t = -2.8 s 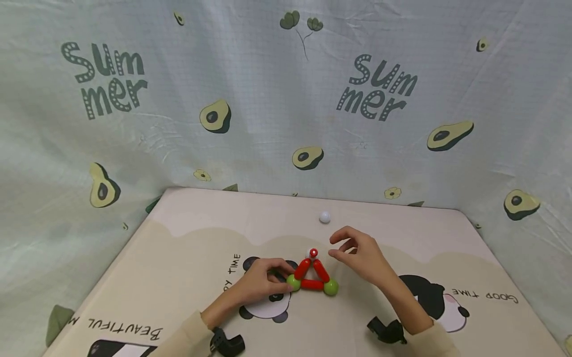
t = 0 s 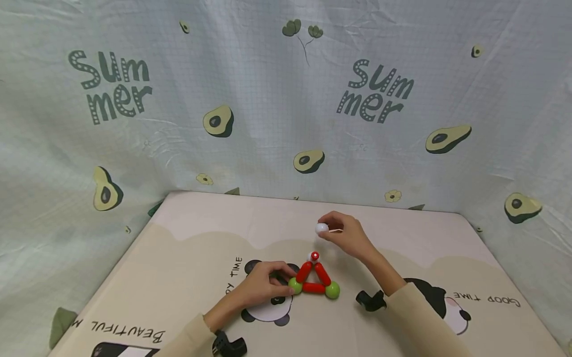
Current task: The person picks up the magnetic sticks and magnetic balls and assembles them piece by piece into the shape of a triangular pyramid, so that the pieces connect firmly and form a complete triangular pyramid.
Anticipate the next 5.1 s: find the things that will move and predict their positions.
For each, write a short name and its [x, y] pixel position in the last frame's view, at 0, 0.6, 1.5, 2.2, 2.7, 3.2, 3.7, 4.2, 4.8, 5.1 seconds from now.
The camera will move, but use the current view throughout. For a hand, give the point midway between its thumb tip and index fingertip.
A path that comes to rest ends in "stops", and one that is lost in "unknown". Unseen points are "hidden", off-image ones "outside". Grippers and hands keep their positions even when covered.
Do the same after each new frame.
white magnetic ball: [322, 229] [323, 240] [320, 248] [310, 260] stops
right hand: [315, 228] [317, 240] [313, 248] [302, 259] [301, 260] [302, 262] [309, 259] stops

